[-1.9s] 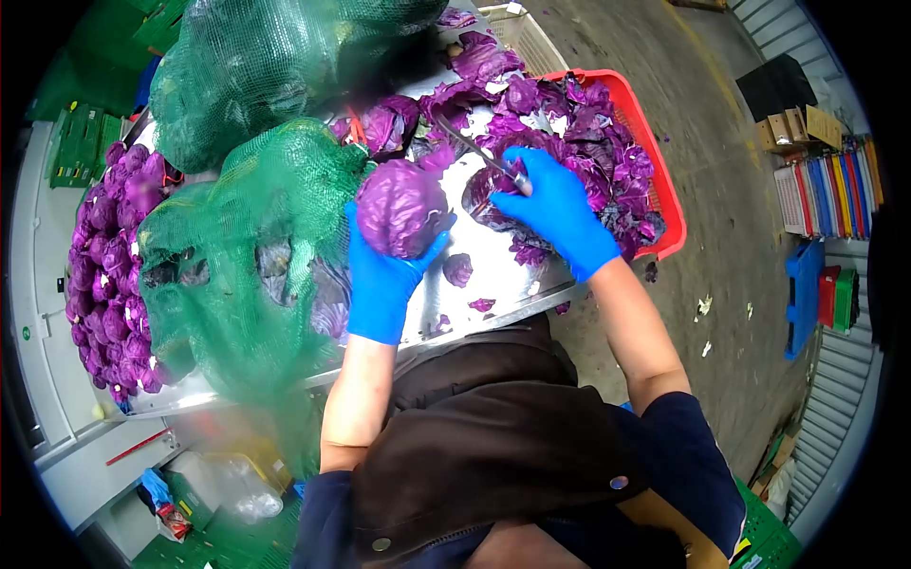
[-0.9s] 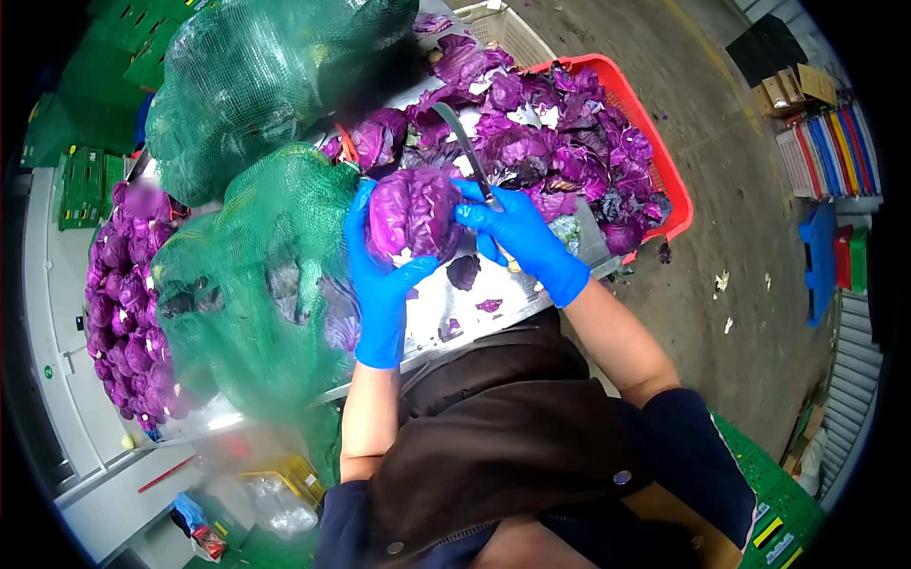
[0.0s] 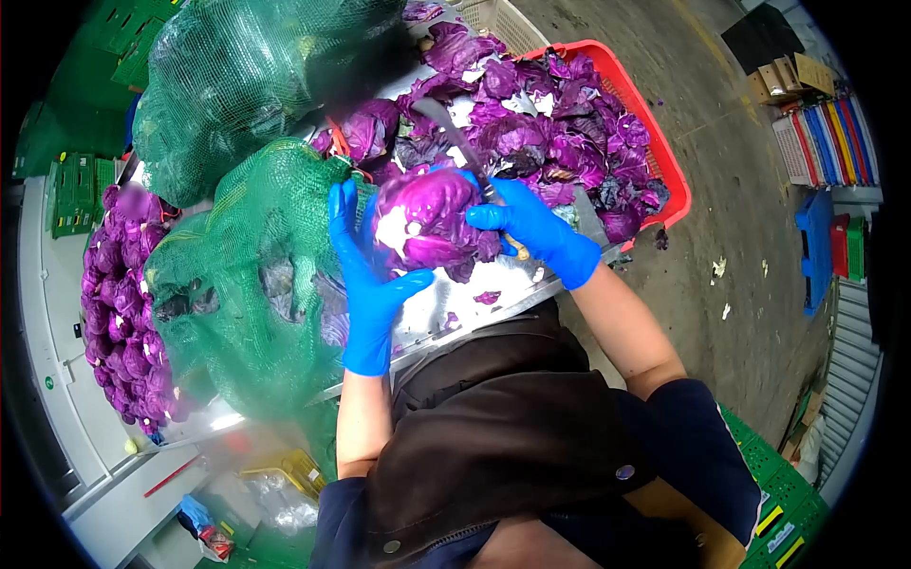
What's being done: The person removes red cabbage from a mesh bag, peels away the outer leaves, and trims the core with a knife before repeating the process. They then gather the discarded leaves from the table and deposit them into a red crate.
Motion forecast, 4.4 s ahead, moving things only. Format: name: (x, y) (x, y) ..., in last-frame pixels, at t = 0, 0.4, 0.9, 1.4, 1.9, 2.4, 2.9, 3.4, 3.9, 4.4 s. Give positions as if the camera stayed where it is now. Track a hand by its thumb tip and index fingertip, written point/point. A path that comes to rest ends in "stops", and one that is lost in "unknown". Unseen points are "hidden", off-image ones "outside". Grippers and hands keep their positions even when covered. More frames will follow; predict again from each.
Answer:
curved knife: (471, 164) (440, 232) (436, 215) (446, 172) (415, 209) (466, 161) (434, 193) (453, 216) (473, 159) (434, 210)
red cabbage: (424, 219) (439, 227) (450, 234) (453, 262) (418, 252) (386, 232) (402, 227) (409, 239) (412, 236) (434, 232)
left hand: (435, 263)/(372, 183) (475, 252)/(423, 207) (471, 261)/(427, 210) (464, 287)/(428, 234) (432, 277)/(391, 223) (356, 246)/(363, 224) (374, 240)/(389, 213) (425, 289)/(371, 202) (432, 267)/(378, 202) (455, 245)/(409, 208)
right hand: (457, 221)/(446, 181) (467, 248)/(465, 199) (458, 223)/(458, 209) (460, 202)/(472, 185) (435, 262)/(435, 217) (493, 186)/(489, 153) (453, 228)/(441, 195) (447, 265)/(448, 209) (481, 205)/(492, 164) (455, 234)/(460, 198)

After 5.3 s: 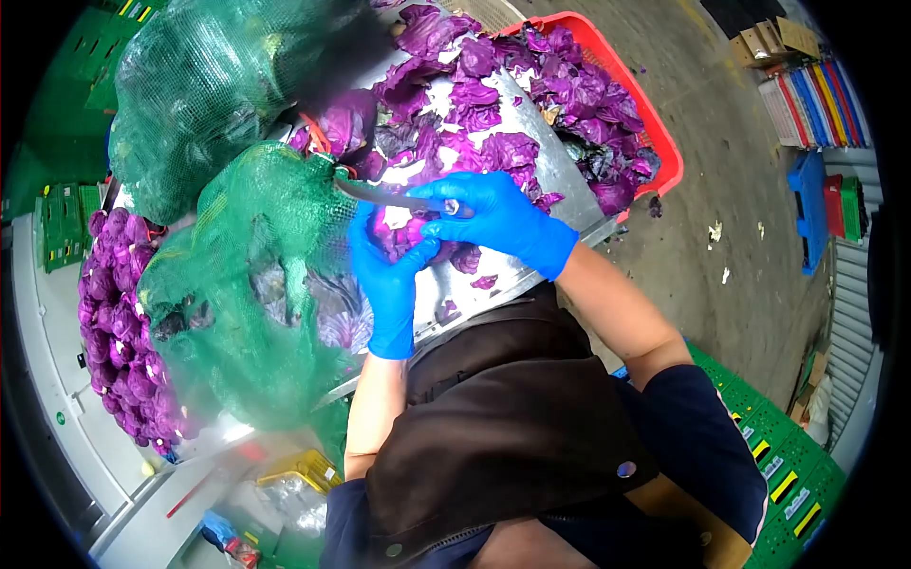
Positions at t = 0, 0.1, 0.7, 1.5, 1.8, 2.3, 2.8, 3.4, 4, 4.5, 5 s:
curved knife: (403, 201) (420, 197) (448, 201) (442, 172) (398, 209) (431, 248) (394, 303) (388, 194) (320, 249) (264, 272) (239, 316)
red cabbage: (403, 230) (414, 236) (383, 230) (413, 249) (415, 263) (439, 285) (415, 258) (396, 266) (347, 307) (281, 342) (262, 355)
left hand: (429, 240)/(374, 202) (428, 243)/(377, 205) (372, 267)/(350, 212) (419, 234)/(424, 210) (447, 252)/(440, 224) (414, 247)/(439, 229) (399, 247)/(410, 224) (337, 275)/(379, 237) (301, 309)/(342, 266) (314, 344)/(297, 308) (240, 353)/(263, 322)
right hand: (431, 232)/(420, 196) (442, 227)/(434, 198) (431, 243)/(439, 176) (433, 206)/(415, 133) (444, 249)/(412, 200) (485, 250)/(466, 234) (434, 287)/(394, 253) (403, 254)/(389, 229) (360, 303)/(357, 282) (261, 321)/(259, 297) (239, 338)/(237, 329)

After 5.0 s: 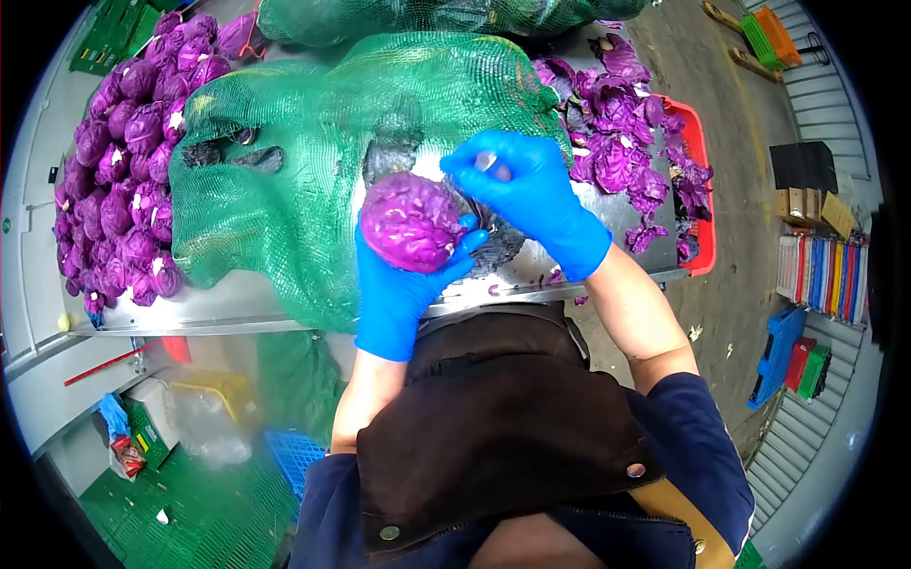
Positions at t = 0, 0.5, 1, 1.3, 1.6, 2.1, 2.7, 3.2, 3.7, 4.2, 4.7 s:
curved knife: (485, 156) (473, 105) (383, 195) (412, 171) (430, 96) (356, 129) (363, 112) (395, 145) (446, 167) (391, 177) (426, 195)
red cabbage: (413, 222) (383, 217) (378, 218) (363, 217) (334, 219) (330, 218) (324, 216) (347, 219) (338, 215) (215, 190) hidden
left hand: (393, 203)/(433, 188) (432, 234)/(422, 201) (437, 234)/(423, 202) (425, 238)/(382, 189) (352, 228)/(344, 183) (285, 212)/(320, 178) (268, 205)/(308, 179) (294, 205)/(333, 183) (289, 200)/(326, 176) (206, 187)/(236, 163) (207, 219)/(195, 231)
right hand: (456, 179)/(456, 169) (458, 179)/(456, 167) (419, 239)/(425, 209) (400, 199)/(395, 164) (407, 178)/(405, 186) (368, 199)/(379, 206) (354, 201)/(361, 196) (387, 218)/(392, 205) (430, 193)/(429, 168) (374, 198)/(366, 163) (407, 214)/(407, 200)

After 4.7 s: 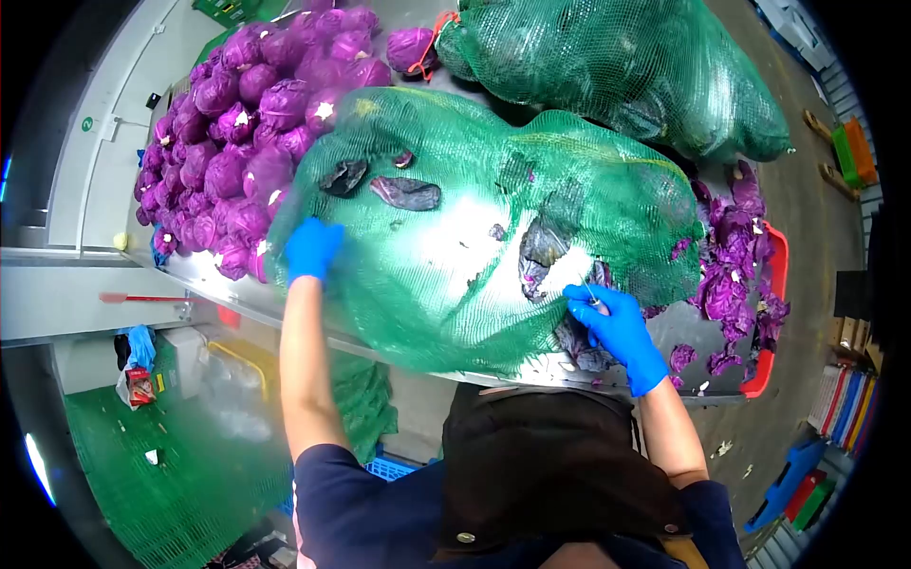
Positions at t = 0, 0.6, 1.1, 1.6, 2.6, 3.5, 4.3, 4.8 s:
curved knife: (592, 299) (643, 305) (733, 309) (717, 360) (718, 339) (733, 303) (723, 305) (739, 338)
red cabbage: hidden hidden (649, 334) (712, 334) (711, 330) (701, 320) (709, 333) (706, 342)
slack green mesh bag: (477, 228) (498, 222) (513, 230) stops
large grey-purple cabbage leaf: hidden hidden hidden hidden hidden (698, 320) (769, 327) (769, 327)
left hand: (344, 230)/(324, 235) (347, 164)/(340, 155) (638, 343)/(633, 288) (699, 355)/(722, 310) (699, 346)/(724, 301) (710, 339)/(698, 293) (712, 357)/(711, 299) (704, 360)/(715, 306)
right hand: (574, 312)/(571, 295) (631, 305)/(625, 290) (737, 296)/(729, 295) (715, 365)/(712, 361) (714, 348)/(713, 348) (725, 317)/(718, 310) (720, 334)/(715, 325) (735, 343)/(740, 325)

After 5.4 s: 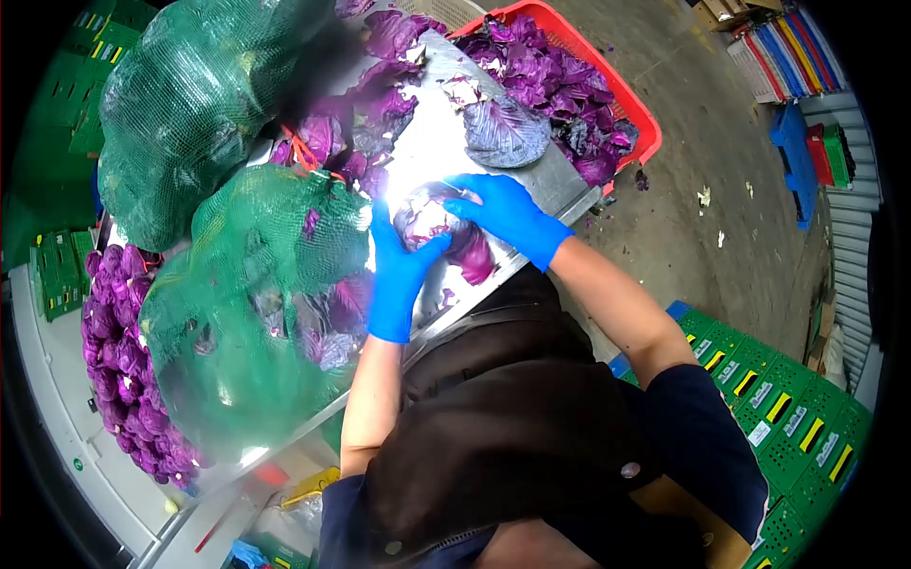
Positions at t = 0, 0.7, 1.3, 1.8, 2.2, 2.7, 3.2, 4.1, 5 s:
curved knife: (448, 189) (452, 158) (456, 172) (432, 199) (467, 155) (488, 155) (395, 231) (491, 116) (401, 170)
red cabbage: (431, 220) (423, 218) (441, 203) (423, 224) (426, 242) (421, 261) (397, 237) (385, 226) (353, 226)
left hand: (445, 239)/(382, 196) (439, 240)/(388, 194) (468, 222)/(409, 179) (451, 249)/(393, 202) (454, 252)/(379, 204) (436, 276)/(375, 229) (397, 231)/(374, 211) (345, 241)/(361, 208) (416, 249)/(358, 204)
right hand: (446, 212)/(445, 177) (449, 169)/(458, 137) (455, 185)/(463, 172) (428, 219)/(431, 163) (457, 165)/(464, 153) (482, 167)/(492, 155) (426, 251)/(409, 211) (494, 139)/(482, 116) (388, 222)/(349, 163)

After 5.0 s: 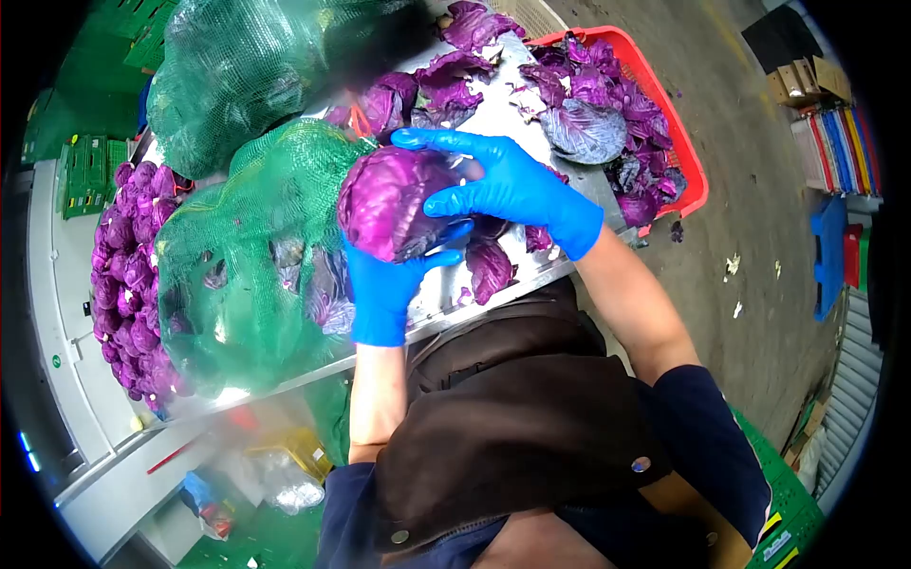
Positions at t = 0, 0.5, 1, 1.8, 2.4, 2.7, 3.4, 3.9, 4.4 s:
curved knife: (455, 164) (501, 186) (435, 215) (360, 253) (324, 257) (272, 259) (422, 237) (537, 206) (507, 213)
red cabbage: (394, 205) (361, 230) (219, 289) hidden hidden hidden hidden hidden hidden
red cabbage: hidden hidden hidden hidden (195, 253) (225, 258) (362, 273) (495, 204) (473, 209)
slack green mesh bag: (256, 259) (256, 259) (256, 259) (296, 252) (284, 250) (308, 247) (308, 247) (308, 215) (266, 240)
left hand: (450, 243)/(404, 184) (313, 248)/(354, 215) (197, 312)/(207, 270) (194, 278)/(195, 281) (130, 251)/(128, 255) (207, 268)/(193, 251) (333, 344)/(269, 277) (433, 176)/(422, 149) (483, 228)/(447, 166)
right hand: (431, 211)/(406, 144) (480, 214)/(477, 185) (528, 171)/(530, 171) (352, 261)/(346, 244) (322, 269)/(317, 254) (265, 273)/(264, 255) (403, 279)/(411, 236) (509, 210)/(542, 168) (495, 233)/(519, 197)

